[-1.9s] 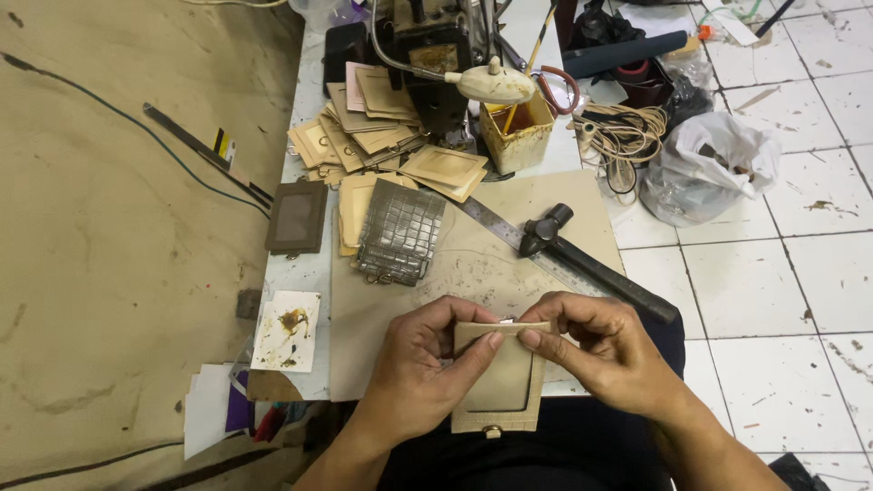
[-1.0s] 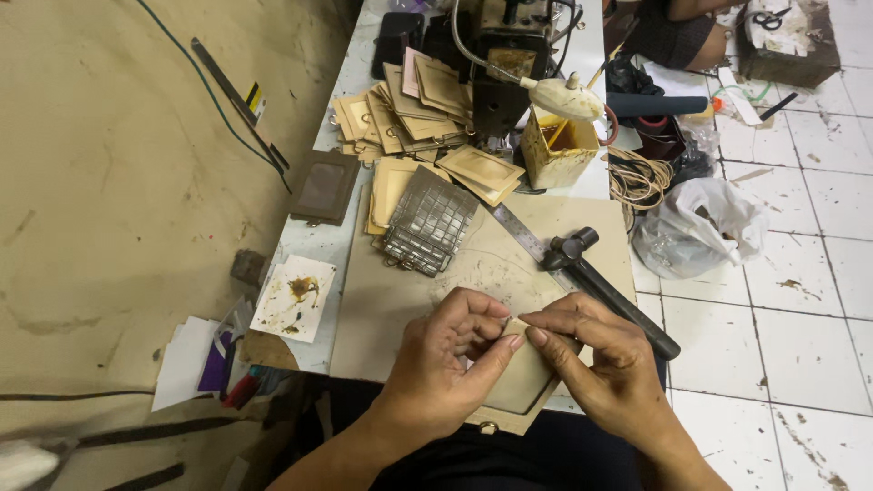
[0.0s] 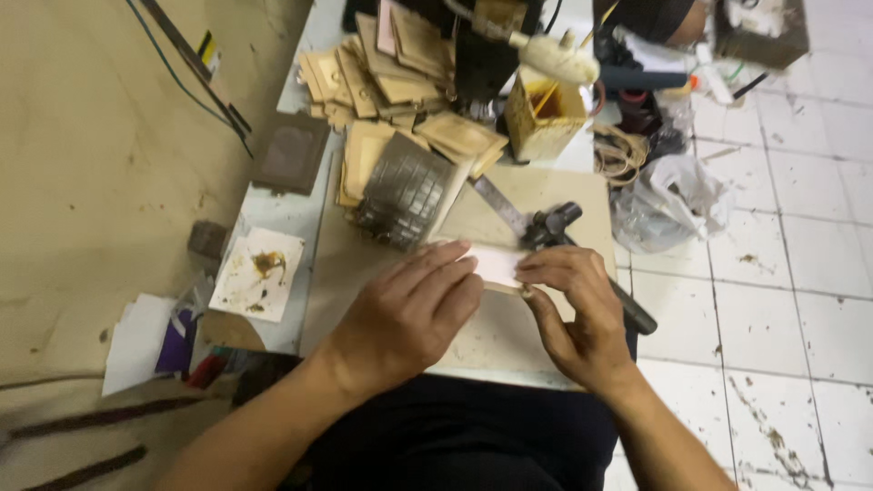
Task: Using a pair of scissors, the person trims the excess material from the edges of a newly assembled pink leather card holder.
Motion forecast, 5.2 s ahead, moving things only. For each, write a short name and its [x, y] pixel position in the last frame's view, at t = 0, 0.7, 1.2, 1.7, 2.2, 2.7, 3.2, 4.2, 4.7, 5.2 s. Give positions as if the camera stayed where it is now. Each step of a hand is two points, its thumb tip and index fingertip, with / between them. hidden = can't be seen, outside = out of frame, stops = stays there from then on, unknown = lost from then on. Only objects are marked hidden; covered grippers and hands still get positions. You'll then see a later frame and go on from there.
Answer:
beige-pink leather card holder: [484, 259] [465, 287] [466, 289] [463, 290] [466, 291] [461, 290] [463, 288] [465, 276] stops
left hand: [481, 285]/[475, 280] [472, 326]/[463, 332] [472, 327]/[460, 343] [473, 321]/[462, 346] [473, 327]/[460, 349] [479, 325]/[461, 346] [481, 337]/[460, 346] [487, 330]/[480, 289] [484, 333]/[480, 293] [488, 330]/[488, 282]
right hand: [526, 288]/[522, 278] [493, 341]/[496, 333] [493, 339]/[497, 334] [496, 349]/[494, 333] [499, 343]/[498, 334] [496, 336]/[489, 330] [496, 331]/[488, 326] [500, 332]/[495, 328] [490, 324]/[485, 327] [493, 323]/[490, 323]

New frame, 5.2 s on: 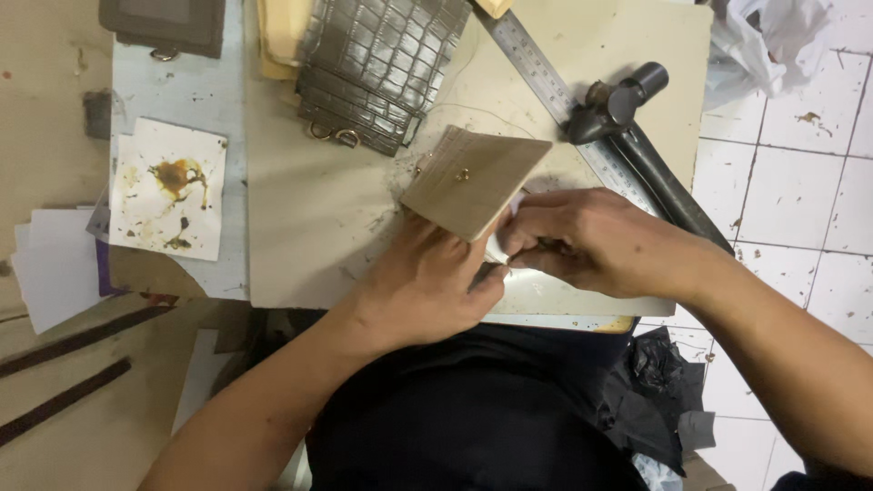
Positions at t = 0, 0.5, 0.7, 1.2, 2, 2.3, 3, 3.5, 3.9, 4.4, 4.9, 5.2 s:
beige-pink leather card holder: [477, 191] [479, 190] [479, 187] [479, 185] [496, 177] [558, 230] [592, 294] [580, 295] [582, 307] [597, 193] [479, 204] [483, 201]
black hammer: [648, 164] [648, 164] [659, 164] [578, 297] [663, 160] stops
left hand: [505, 271]/[510, 203] [491, 265]/[501, 220] [495, 268]/[497, 222] [480, 244]/[500, 184] [470, 237]/[490, 227] [490, 235]/[506, 185] [545, 309]/[538, 241] [537, 310]/[520, 247] [546, 312]/[543, 247] [600, 271]/[647, 259] [483, 275]/[477, 220] [478, 270]/[475, 219]
right hand: [513, 259]/[509, 259] [569, 191]/[582, 160] [628, 152]/[648, 111] [555, 304]/[545, 268] [631, 144]/[653, 112] [688, 231]/[656, 160] [638, 256]/[641, 198] [628, 252]/[632, 203] [619, 271]/[620, 218] [604, 252]/[606, 218] [499, 279]/[503, 268] [503, 281]/[506, 275]

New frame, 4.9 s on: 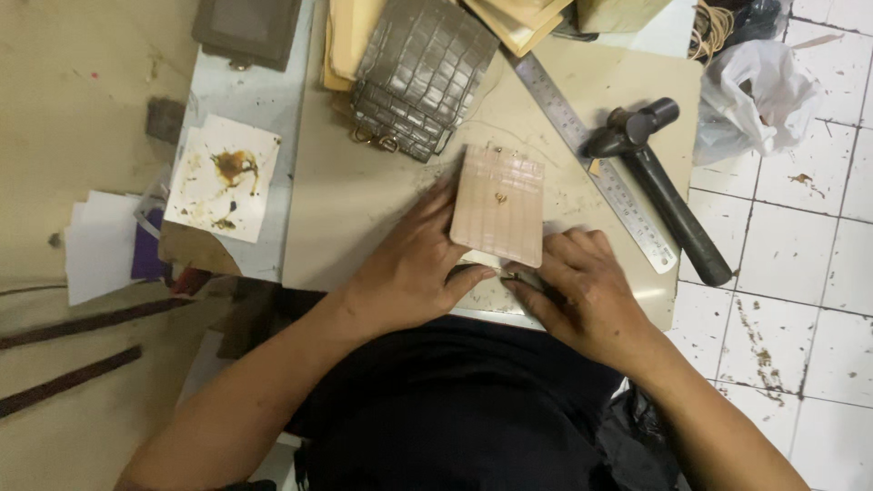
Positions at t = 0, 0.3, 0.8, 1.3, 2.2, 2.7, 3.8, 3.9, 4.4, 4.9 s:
beige-pink leather card holder: [498, 213] [500, 212] [508, 210] [509, 208] [517, 207] [512, 208] [522, 203] stops
left hand: [498, 273]/[496, 226] [493, 270]/[494, 225] [491, 267]/[501, 185] [496, 268]/[506, 187] [498, 267]/[506, 264] [499, 265]/[491, 246] [503, 274]/[495, 241] [506, 269]/[496, 243] [501, 269]/[498, 245] [499, 268]/[504, 236]
right hand: [510, 284]/[515, 274] [514, 287]/[517, 281] [502, 283]/[518, 269] [520, 281]/[518, 272] [524, 278]/[517, 264] [516, 272]/[516, 268] [517, 270]/[512, 266] [516, 268]/[512, 267] [521, 270]/[511, 268] [520, 263]/[512, 264]

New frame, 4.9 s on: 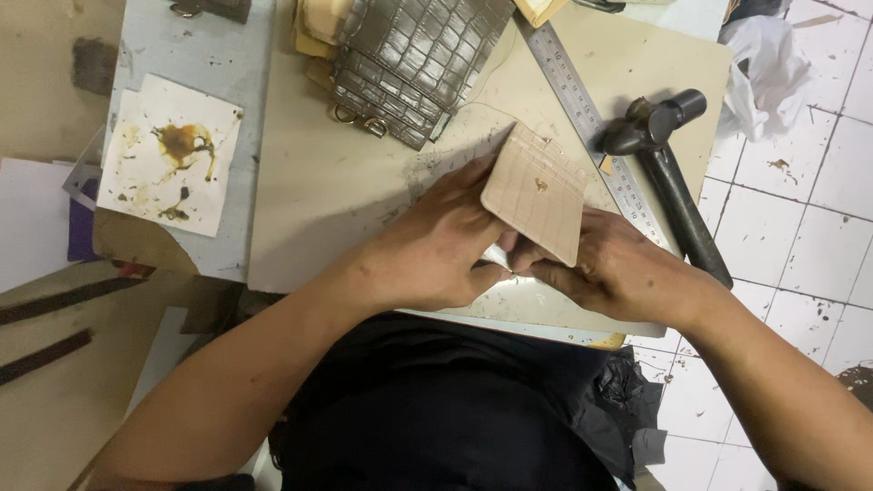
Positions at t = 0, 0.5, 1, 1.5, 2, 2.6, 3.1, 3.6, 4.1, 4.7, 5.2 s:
beige-pink leather card holder: [533, 202] [532, 205] [529, 198] [530, 194] [545, 167] [533, 192] [543, 191] [541, 191] [541, 196] [531, 176] [673, 236]
black hammer: [671, 188] [671, 188] [671, 188] [671, 188] [671, 188] [673, 193] [583, 317] [569, 321] [577, 311] [702, 274] [720, 275]
left hand: [499, 270]/[508, 237] [502, 268]/[503, 239] [503, 276]/[522, 224] [507, 273]/[524, 228] [514, 269]/[504, 244] [510, 260]/[497, 235] [501, 234]/[570, 188] [510, 237]/[531, 197] [525, 247]/[548, 205] [477, 238]/[491, 231] [567, 304]/[607, 250]
right hand: [529, 275]/[518, 272] [524, 276]/[513, 269] [527, 277]/[521, 268] [526, 274]/[519, 274] [522, 257]/[520, 254] [651, 184]/[679, 156] [568, 326]/[572, 281] [557, 323]/[549, 278] [562, 312]/[558, 267] [659, 261]/[674, 219] [639, 247]/[632, 243]

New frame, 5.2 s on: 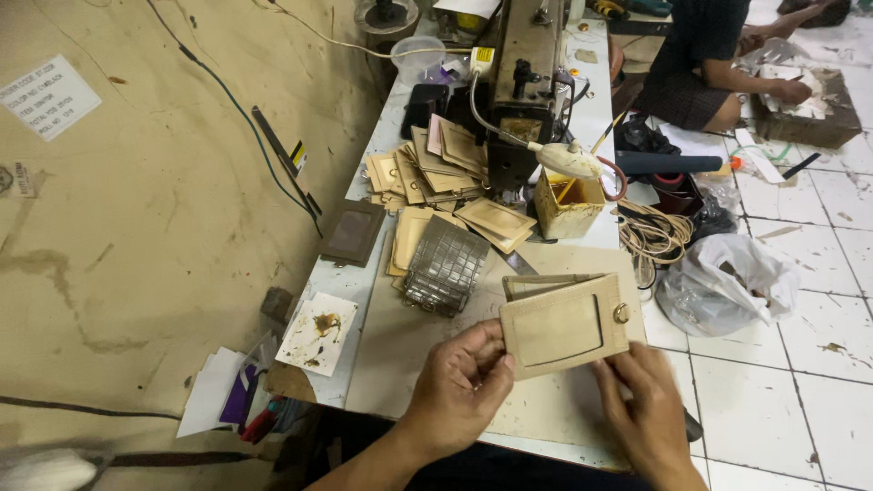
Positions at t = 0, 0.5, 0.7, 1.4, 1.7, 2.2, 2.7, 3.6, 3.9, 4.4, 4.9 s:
beige-pink leather card holder: [563, 323] [589, 331] [582, 335] [569, 365] [586, 372] [589, 366] [511, 367] stops
black hammer: [652, 382] [652, 382] [652, 382] [652, 382] [652, 382] [652, 382] [652, 382] [622, 350] [607, 351] [577, 351] [578, 389]
left hand: [516, 359]/[532, 332] [533, 370]/[527, 324] [518, 362]/[518, 345] [532, 360]/[534, 367] [507, 331]/[511, 322] [532, 367]/[534, 347] [464, 354]/[464, 338] [519, 399]/[522, 362] [505, 390]/[523, 364] [521, 412]/[520, 372] [519, 405]/[525, 369]
right hand: [597, 364]/[595, 364] [620, 360]/[610, 356] [623, 357]/[606, 364] [613, 353]/[591, 348] [629, 351]/[610, 354] [619, 346]/[594, 326] [553, 364]/[564, 367] [603, 347]/[607, 324] [602, 364]/[599, 378] [574, 361]/[567, 333] [574, 402]/[568, 372]

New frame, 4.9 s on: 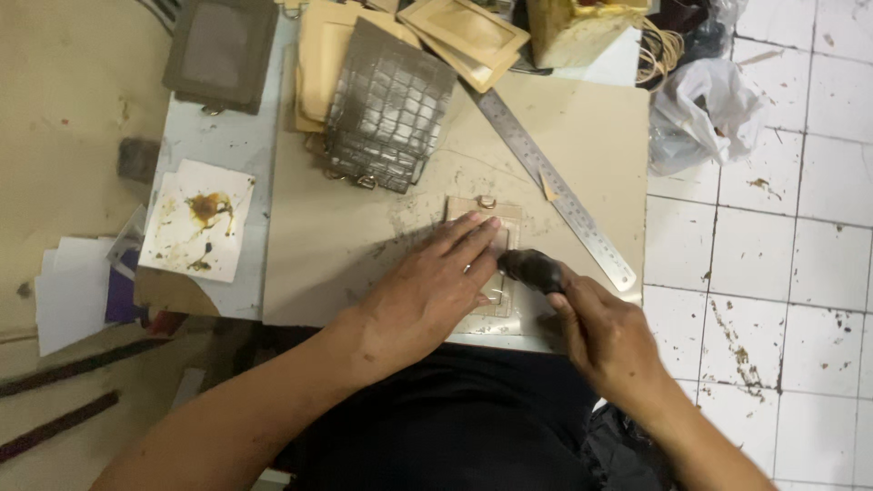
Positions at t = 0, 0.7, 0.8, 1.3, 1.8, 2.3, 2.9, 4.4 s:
beige-pink leather card holder: [483, 256] [469, 263] [476, 244] [474, 241] [475, 244] [470, 245] [483, 240] [485, 233]
black hammer: [566, 293] [583, 322] [616, 292] [581, 256] [569, 306] [586, 301] [584, 280] [523, 312]
left hand: [485, 300]/[495, 258] [491, 296]/[503, 226] [512, 253]/[477, 193] [480, 271]/[494, 238] [483, 273]/[490, 242] [481, 284]/[476, 234] [499, 265]/[465, 206] [492, 249]/[459, 184]
right hand: [556, 302]/[550, 264] [572, 336]/[568, 298] [616, 302]/[607, 322] [574, 255]/[566, 237] [556, 313]/[551, 269] [577, 316]/[573, 281] [574, 274]/[567, 272] [516, 320]/[503, 272]

